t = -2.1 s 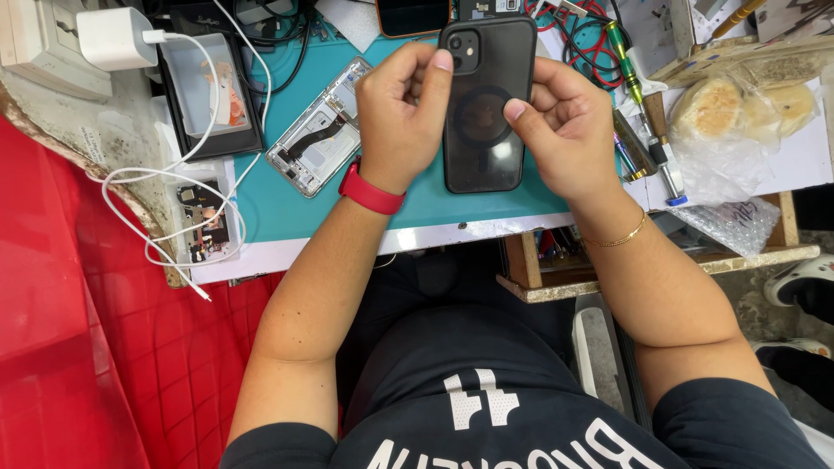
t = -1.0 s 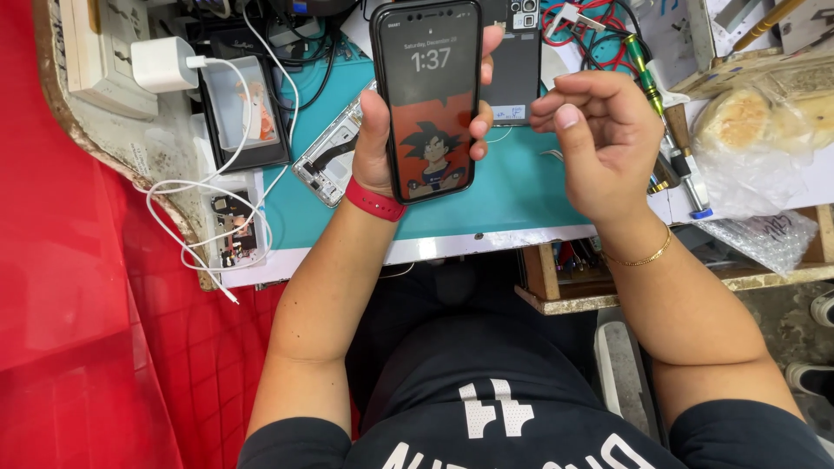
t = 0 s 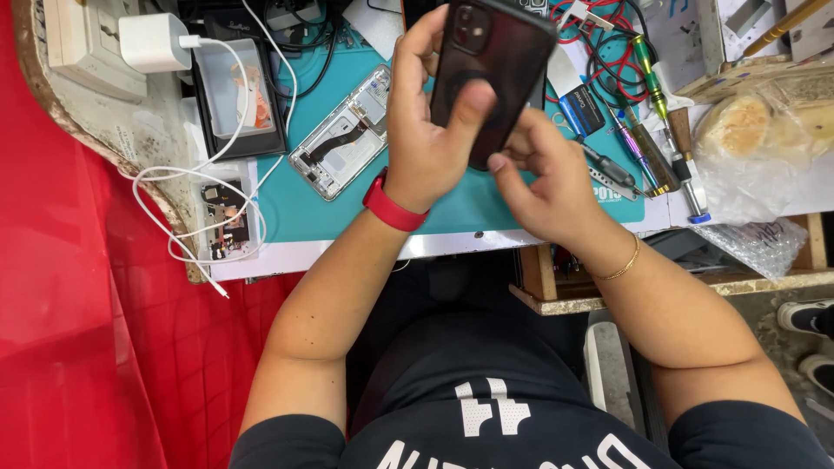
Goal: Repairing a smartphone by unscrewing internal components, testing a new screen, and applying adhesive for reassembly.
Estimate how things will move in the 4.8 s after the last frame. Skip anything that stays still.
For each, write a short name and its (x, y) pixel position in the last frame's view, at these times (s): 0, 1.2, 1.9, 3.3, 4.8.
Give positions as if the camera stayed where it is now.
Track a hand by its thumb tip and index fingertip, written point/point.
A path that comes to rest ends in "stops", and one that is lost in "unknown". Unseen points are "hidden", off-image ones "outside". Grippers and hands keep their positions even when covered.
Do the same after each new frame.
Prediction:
black iPhone in dark case: (487, 78) (492, 111) (491, 117) (517, 55) (518, 73)
left hand: (480, 94)/(443, 13) (437, 62)/(436, 77) (433, 68)/(425, 98) (522, 111)/(460, 6) (463, 72)/(462, 26)
right hand: (495, 158)/(498, 122) (522, 147)/(509, 115) (520, 146)/(509, 117) (528, 122)/(539, 59) (539, 120)/(536, 74)

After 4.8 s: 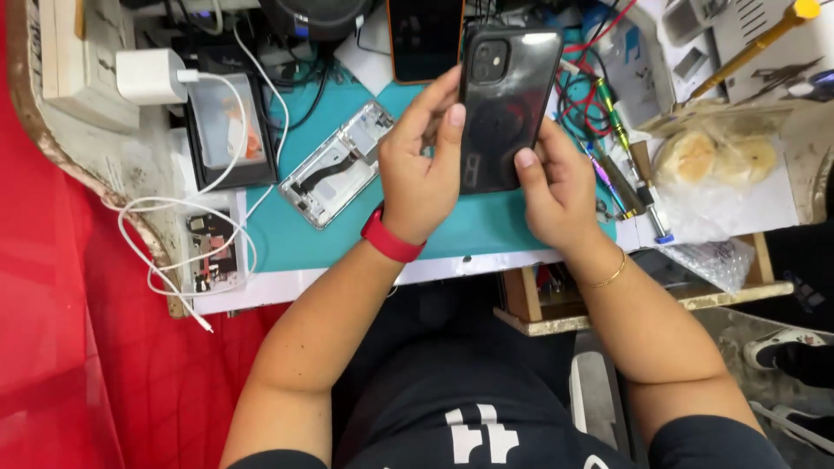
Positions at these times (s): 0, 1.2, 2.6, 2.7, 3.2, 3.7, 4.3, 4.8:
black iPhone in dark case: (506, 108) (504, 105) (515, 119) (520, 120) (550, 125) (656, 127) (659, 136) (762, 148)
left hand: (457, 107)/(455, 67) (455, 106)/(452, 68) (451, 114)/(515, 101) (454, 106)/(509, 99) (496, 141)/(530, 115) (440, 116)/(485, 120) (438, 117)/(483, 126) (444, 112)/(482, 122)
right hand: (525, 150)/(519, 109) (521, 150)/(513, 110) (481, 204)/(548, 92) (478, 203)/(551, 89) (477, 187)/(571, 86) (676, 154)/(527, 135) (688, 165)/(533, 150) (726, 210)/(584, 125)

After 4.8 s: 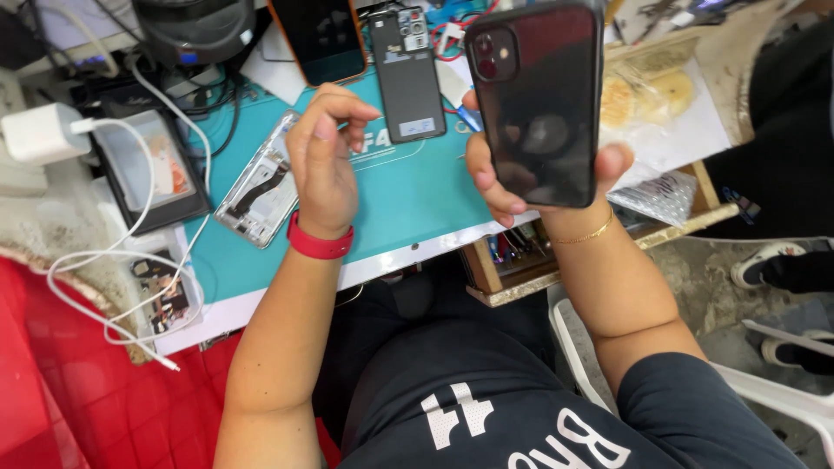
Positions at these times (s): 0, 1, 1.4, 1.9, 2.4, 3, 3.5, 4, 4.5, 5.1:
black iPhone in dark case: (537, 107) (734, 165) (727, 154) (706, 162) (706, 162) (706, 162) (706, 162) hidden hidden hidden
backless smartphone with labeled screen: hidden hidden hidden outside (787, 69) (586, 124) (462, 164) (366, 37) (398, 83) (362, 87)
left hand: (325, 118)/(376, 119) (342, 112)/(380, 117) (345, 111)/(382, 116) (336, 108)/(374, 116) (325, 106)/(365, 113) (355, 121)/(390, 111) (390, 156)/(408, 162) (312, 94)/(340, 68) (330, 93)/(407, 85) (297, 99)/(357, 67)
right hand: (609, 161)/(470, 104) (663, 183)/(720, 170) (663, 159)/(732, 143) (740, 155)/(737, 131) (824, 94)/(781, 46) (543, 191)/(526, 135) (489, 178)/(528, 163) (457, 55)/(423, 31) (413, 110)/(395, 75) (392, 167)/(400, 63)

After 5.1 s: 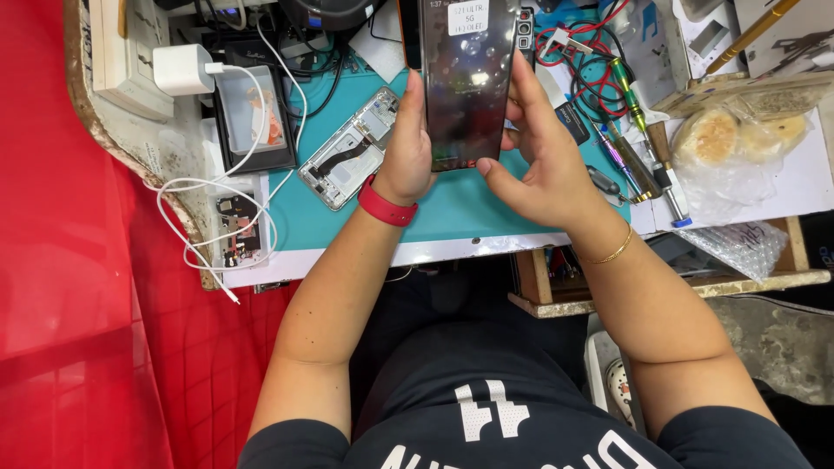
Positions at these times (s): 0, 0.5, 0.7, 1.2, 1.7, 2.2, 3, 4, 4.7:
left hand: (411, 76)/(471, 55) (417, 82)/(466, 70) (410, 81)/(460, 64) (417, 80)/(459, 62) (421, 81)/(482, 75) (420, 79)/(481, 72) (419, 81)/(494, 95) (423, 87)/(488, 95) (422, 88)/(492, 101)
right hand: (482, 156)/(520, 57) (493, 155)/(517, 64) (497, 154)/(520, 66) (496, 154)/(520, 66) (500, 153)/(521, 69) (501, 154)/(519, 68) (502, 158)/(516, 69) (495, 152)/(523, 75) (496, 154)/(522, 76)

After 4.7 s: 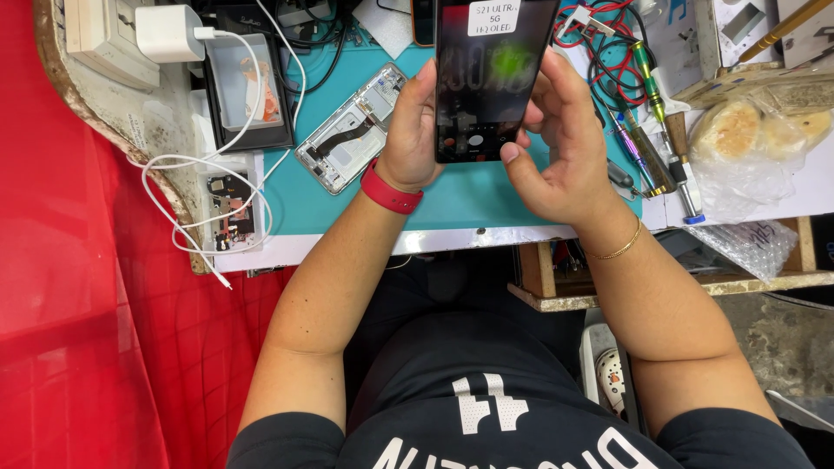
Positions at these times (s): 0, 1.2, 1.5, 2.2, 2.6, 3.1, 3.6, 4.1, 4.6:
left hand: (434, 64)/(509, 81) (430, 67)/(512, 86) (431, 67)/(507, 78) (431, 67)/(509, 81) (430, 64)/(495, 73) (430, 67)/(499, 74) (429, 68)/(495, 72) (429, 68)/(499, 81) (434, 68)/(493, 68)
right hand: (508, 140)/(544, 55) (508, 144)/(544, 58) (509, 143)/(544, 58) (508, 144)/(543, 61) (508, 144)/(546, 61) (509, 143)/(543, 60) (508, 146)/(543, 62) (490, 154)/(544, 62) (478, 155)/(549, 55)

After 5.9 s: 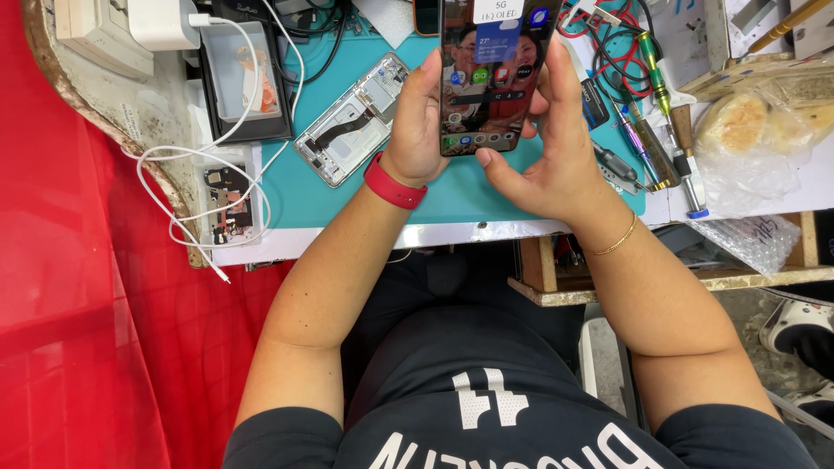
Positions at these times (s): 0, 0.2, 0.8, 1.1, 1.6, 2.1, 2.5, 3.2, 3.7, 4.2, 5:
backless smartphone with labeled screen: (493, 60) (491, 60) (491, 56) (486, 56) (488, 57) (489, 53) (474, 171) (454, 175) stops
silver phone frame with flex cable: (353, 120) (353, 120) (353, 120) (353, 120) (353, 120) (353, 120) (353, 120) (353, 120) (367, 122) (351, 101) (335, 39)
left hand: (435, 53)/(497, 48) (435, 52)/(502, 51) (434, 45)/(508, 43) (432, 40)/(526, 50) (433, 43)/(526, 52) (448, 55)/(517, 54) (480, 220)/(450, 121) (454, 209)/(431, 133) (373, 147)/(347, 86) (366, 135)/(319, 60) (367, 70)/(293, 12)
right hand: (483, 148)/(556, 47) (484, 147)/(556, 48) (499, 136)/(566, 29) (558, 101)/outside (556, 102)/(610, 5) (603, 73)/outside (660, 43)/outside (575, 73)/(573, 33) (578, 85)/(571, 57) (580, 83)/(574, 54) (598, 76)/(590, 50)

